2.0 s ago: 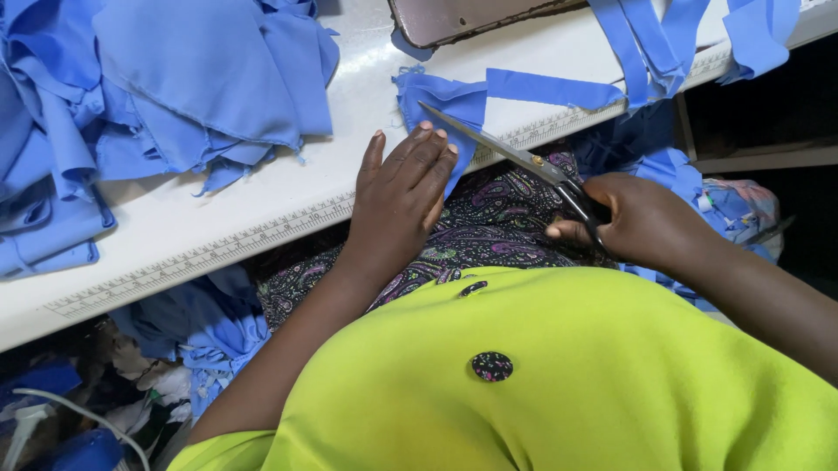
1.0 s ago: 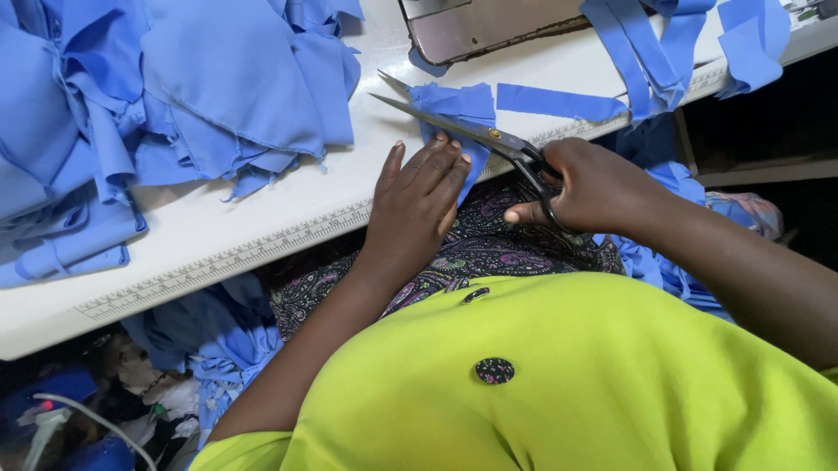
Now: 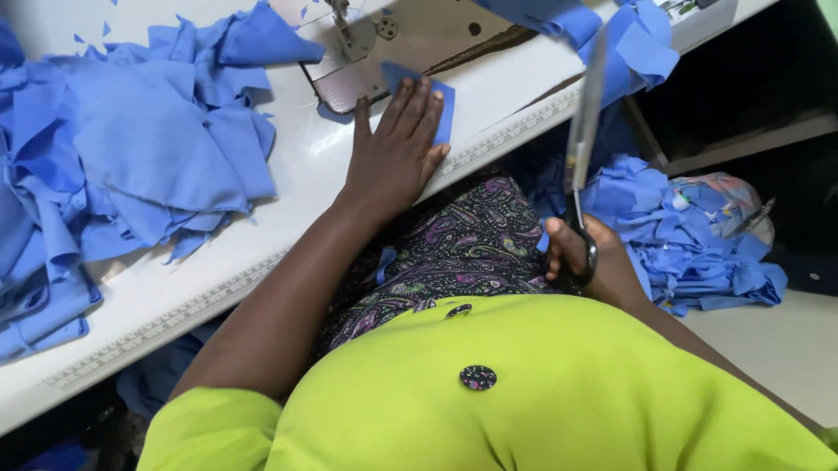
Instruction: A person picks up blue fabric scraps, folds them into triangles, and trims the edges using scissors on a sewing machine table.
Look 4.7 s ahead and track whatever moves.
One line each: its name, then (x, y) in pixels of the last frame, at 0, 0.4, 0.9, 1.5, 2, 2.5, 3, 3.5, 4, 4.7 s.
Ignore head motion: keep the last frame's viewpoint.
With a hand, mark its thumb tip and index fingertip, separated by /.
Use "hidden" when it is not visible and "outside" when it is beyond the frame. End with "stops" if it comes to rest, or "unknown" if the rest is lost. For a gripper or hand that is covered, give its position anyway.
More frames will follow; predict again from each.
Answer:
black-handled metal scissors: (576, 164) (572, 63) (641, 66) outside (481, 22) stops
small folded blue fabric stack: (422, 105) (455, 17) outside (401, 13) stops
narrow blue fabric strip: (537, 13) (548, 1) hidden hidden hidden hidden hidden hidden hidden hidden
bunch of blue fabric strips: (631, 50) (652, 39) (652, 39) hidden hidden hidden hidden hidden hidden hidden
triangular blue fabric piece: (160, 147) (160, 147) (160, 147) (160, 147) (172, 151) (409, 154) (357, 181) (343, 157) (344, 159) (316, 209)
left hand: (447, 148)/(439, 96) (473, 63)/(458, 14) outside (304, 170)/(300, 162) (125, 127)/(116, 121) (346, 191)/(364, 161) (331, 163)/(334, 121) (315, 179)/(312, 160) (382, 198)/(331, 143) (159, 140)/(163, 142)
right hand: (547, 221)/(555, 248) (537, 123)/(529, 156) (570, 170)/(564, 192) (546, 70)/(560, 49) (448, 184)/(445, 161) (369, 197)/(358, 157) (371, 198)/(345, 168) (389, 150)/(389, 119) (413, 182)/(419, 117) (412, 184)/(405, 165)

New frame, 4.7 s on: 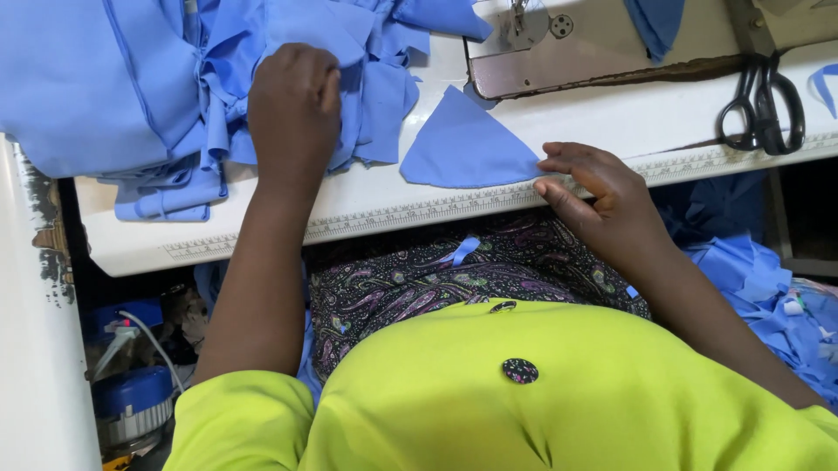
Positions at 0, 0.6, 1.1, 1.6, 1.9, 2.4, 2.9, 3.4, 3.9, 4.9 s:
triangular blue fabric piece: (321, 85) (464, 174) (485, 138) (460, 141) (460, 144) (466, 142) (459, 140) (471, 146) (460, 141) (475, 144)
triangular blue fabric piece: hidden (394, 234) (385, 183) (372, 219) (381, 223) (390, 225) (398, 241) (401, 239) (406, 227) (403, 242)
left hand: (329, 74)/(332, 76) (456, 140)/(464, 132) (405, 148)/(399, 150) (409, 161)/(396, 170) (423, 150)/(383, 183) (428, 148)/(400, 179) (431, 159)/(413, 198) (436, 150)/(391, 187) (433, 149)/(417, 139) (466, 166)/(450, 124)
right hand: (542, 190)/(540, 168) (493, 212)/(482, 209) (531, 130)/(537, 140) (496, 156)/(514, 126) (492, 157)/(513, 118) (492, 137)/(499, 102) (497, 146)/(508, 101) (491, 153)/(503, 107) (492, 144)/(506, 107) (506, 155)/(536, 132)

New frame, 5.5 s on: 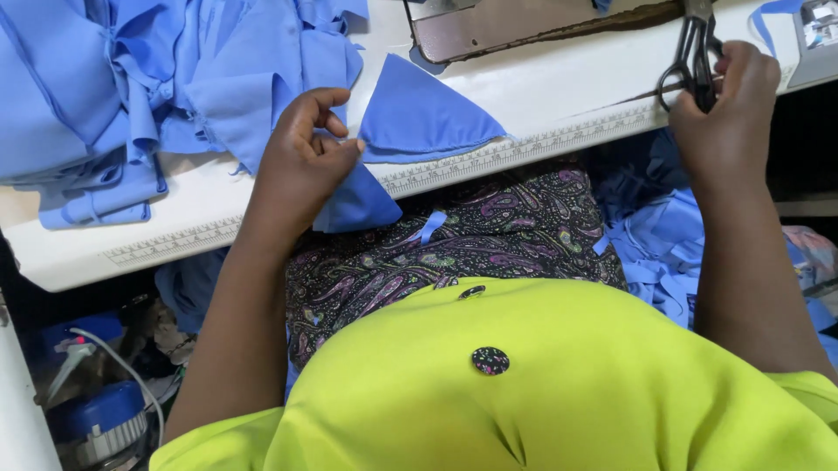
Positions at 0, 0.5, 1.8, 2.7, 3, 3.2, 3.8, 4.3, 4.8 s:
black-handled metal scissors: (698, 13) (502, 233) (682, 40) stops
triangular blue fabric piece: hidden hidden (459, 133) (431, 126) (437, 82) (421, 154) (441, 157) (426, 115) (440, 112)
triangular blue fabric piece: (356, 203) (358, 209) (395, 228) stops
left hand: (359, 144)/(349, 98) (340, 174)/(328, 143) (448, 135)/(445, 103) (441, 132)/(451, 89) (410, 93)/(390, 68) (413, 159)/(404, 125) (408, 144)/(412, 134) (389, 116)/(375, 118) (433, 133)/(426, 96)
right hand: (689, 95)/(716, 57) (550, 282)/(560, 275) (472, 166)/(465, 172) (461, 127)/(450, 126) (460, 161)/(456, 137) (475, 182)/(467, 173) (482, 178)/(478, 173) (477, 129)/(502, 144) (473, 135)/(497, 142)

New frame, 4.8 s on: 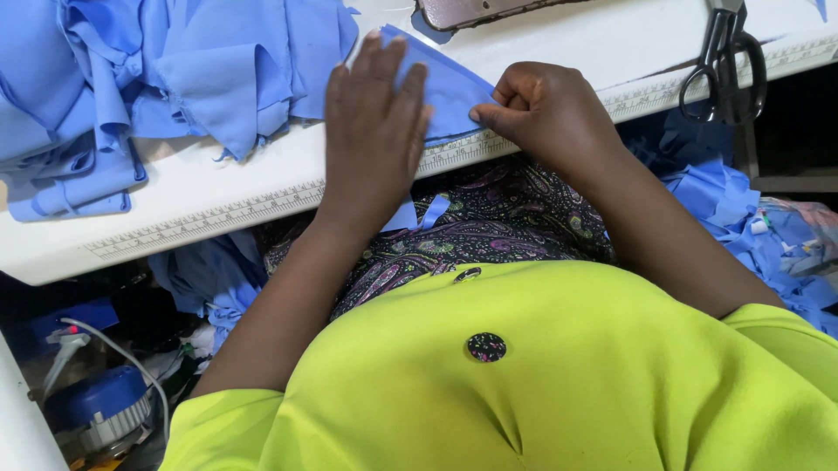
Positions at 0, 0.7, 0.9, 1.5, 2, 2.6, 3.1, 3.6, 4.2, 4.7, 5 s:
triangular blue fabric piece: (439, 89) (417, 107) (417, 107) (417, 107) hidden hidden hidden hidden hidden hidden hidden
triangular blue fabric piece: (399, 216) (390, 210) (414, 235) (438, 215) (429, 107) (423, 94) (422, 84) stops
triangular blue fabric piece: hidden hidden hidden hidden hidden hidden (210, 67) (284, 63) (548, 45) (435, 160) (446, 118)
left hand: (431, 112)/(423, 68) (389, 231)/(378, 238) (419, 213)/(422, 217) (420, 161)/(429, 166) (376, 101)/(367, 116) (380, 105)/(383, 77) (383, 97)/(364, 75) (185, 15)/(190, 20) (465, 129)/(465, 102) (397, 133)/(415, 121) (380, 118)/(388, 118)
right hand: (475, 114)/(502, 122) (505, 170)/(523, 176) (496, 192)/(501, 188) (462, 218)/(456, 212) (480, 99)/(501, 107) (457, 104)/(491, 102) (511, 79)/(531, 79) (475, 128)/(486, 128) (505, 91)/(519, 92) (472, 197)/(459, 184) (494, 108)/(498, 112)

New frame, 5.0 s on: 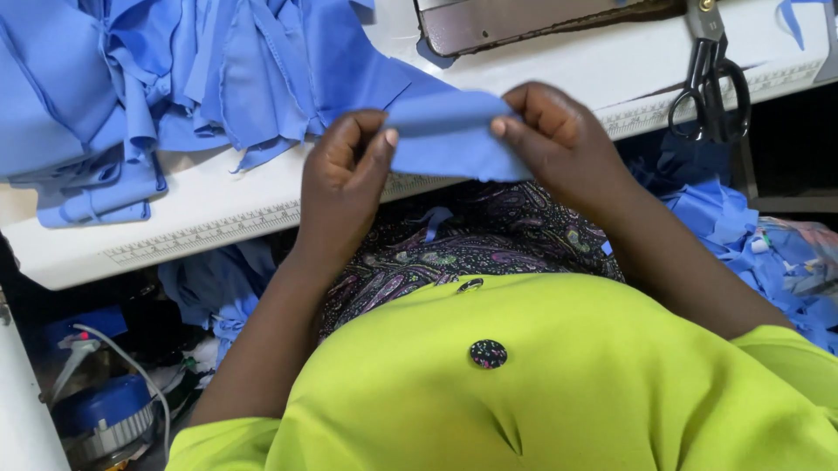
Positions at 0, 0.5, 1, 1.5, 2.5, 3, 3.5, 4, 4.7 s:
black-handled metal scissors: (707, 16) (707, 16) (707, 16) (707, 16) (707, 16) (707, 16) (707, 16) (704, 97) (604, 191)
triangular blue fabric piece: (452, 136) (414, 122) (411, 124) (370, 112) hidden hidden hidden hidden hidden
triangular blue fabric piece: hidden (337, 66) (334, 64) (481, 69) (426, 112) (431, 115) (441, 115) (444, 112) (429, 106)
left hand: (392, 134)/(399, 135) (372, 143)/(368, 125) (321, 73)/(296, 82) (495, 173)/(495, 139) (374, 95)/(370, 106) (385, 105)/(366, 112) (465, 132)/(446, 67) (473, 130)/(451, 67) (462, 173)/(482, 138)
right hand: (496, 127)/(500, 131) (448, 122)/(479, 109) (448, 125)/(479, 99) (474, 105)/(454, 69) (498, 114)/(510, 138) (490, 128)/(516, 141) (534, 117)/(550, 134) (667, 156)/(713, 172) (611, 282)/(665, 260)

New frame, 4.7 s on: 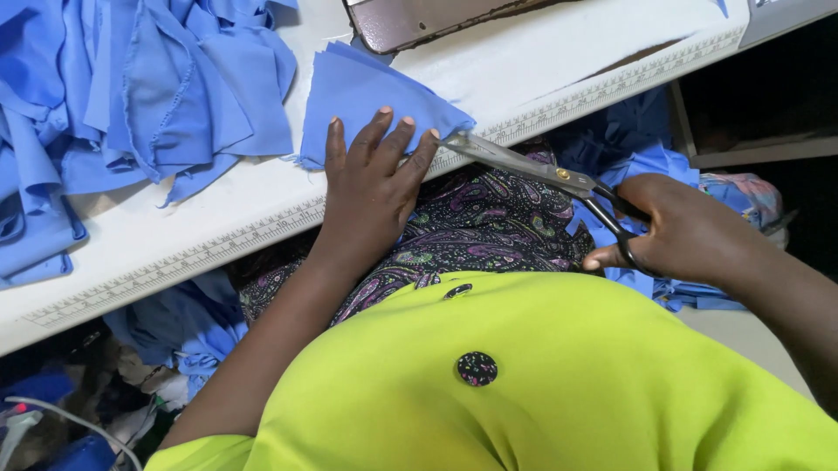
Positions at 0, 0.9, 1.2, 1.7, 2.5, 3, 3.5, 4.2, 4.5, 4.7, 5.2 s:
black-handled metal scissors: (563, 177) (557, 173) (539, 161) (526, 166) (482, 150) (424, 129) (406, 135) (394, 146) (591, 174) (548, 171) (522, 174)
triangular blue fabric piece: (373, 107) (375, 101) (376, 101) (371, 104) (372, 105) (368, 106) (365, 107) (357, 118) (369, 118) (374, 119) (403, 122)
left hand: (418, 174)/(434, 135) (428, 143)/(427, 133) (431, 175)/(436, 139) (419, 191)/(439, 143) (409, 187)/(423, 146) (409, 185)/(420, 144) (410, 188)/(419, 147) (415, 179)/(417, 153) (412, 148)/(403, 148) (402, 156)/(383, 144) (416, 168)/(408, 143)
right hand: (580, 265)/(627, 236) (576, 262)/(621, 236) (557, 260)/(600, 222) (574, 232)/(591, 233) (522, 218)/(573, 216) (478, 221)/(527, 186) (477, 211)/(522, 198) (461, 196)/(491, 205) (591, 193)/(578, 230) (558, 235)/(568, 254) (546, 258)/(607, 224)

